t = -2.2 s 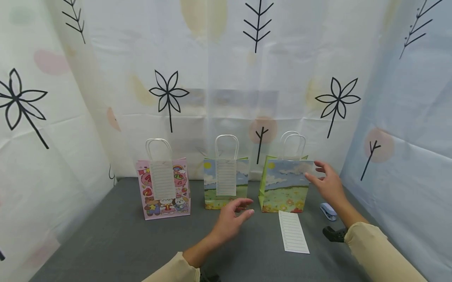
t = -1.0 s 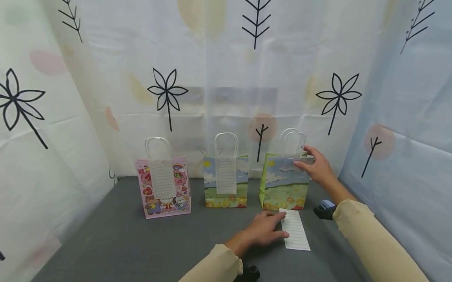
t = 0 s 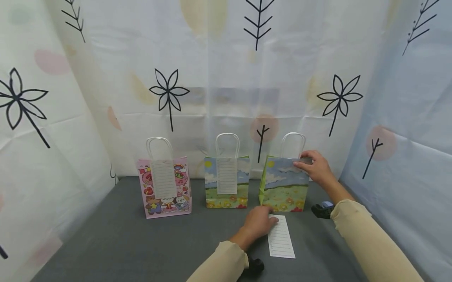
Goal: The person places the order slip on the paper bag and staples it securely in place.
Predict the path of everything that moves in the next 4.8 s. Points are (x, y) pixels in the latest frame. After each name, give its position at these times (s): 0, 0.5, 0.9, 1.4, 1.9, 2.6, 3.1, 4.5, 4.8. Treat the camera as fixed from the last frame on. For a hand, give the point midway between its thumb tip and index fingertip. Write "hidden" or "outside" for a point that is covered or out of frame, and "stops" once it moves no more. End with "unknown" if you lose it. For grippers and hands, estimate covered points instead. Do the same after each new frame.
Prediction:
white lined order slip: (280, 237) (281, 237) (277, 236) (276, 225) (275, 205) (278, 193) (281, 188) stops
left hand: (274, 218) (269, 220) (269, 216) (269, 205) (271, 192) (274, 180) (279, 173) (282, 167) (281, 168)

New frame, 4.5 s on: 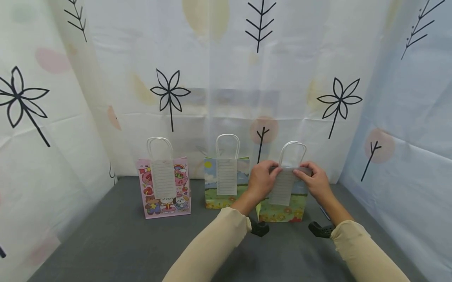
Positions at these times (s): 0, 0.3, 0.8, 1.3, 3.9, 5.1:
right hand: (296, 170) (296, 170) (296, 171) (296, 170) (331, 211) (323, 214)

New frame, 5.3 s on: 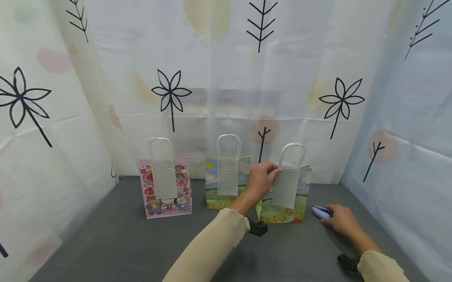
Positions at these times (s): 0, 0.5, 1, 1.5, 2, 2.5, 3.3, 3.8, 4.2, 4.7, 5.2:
small light blue stapler: (322, 212) (324, 210) (323, 201) (320, 187) (315, 178) (303, 170) (288, 166) stops
right hand: (324, 216) (325, 215) (323, 206) (319, 191) (311, 181) (300, 173) (286, 171) (287, 173) stops

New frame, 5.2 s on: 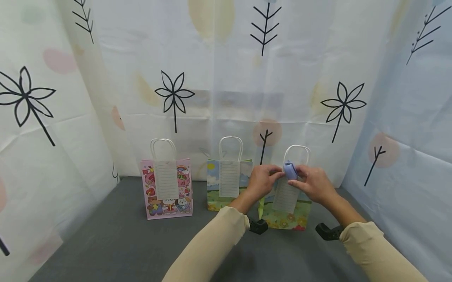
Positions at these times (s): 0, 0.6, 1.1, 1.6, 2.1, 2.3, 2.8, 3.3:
small light blue stapler: (290, 171) (290, 172) (300, 171) (315, 177) (327, 187) (329, 191) (331, 201) hidden
right hand: (290, 177) (290, 178) (298, 175) (311, 182) (324, 193) (327, 196) (332, 206) unknown

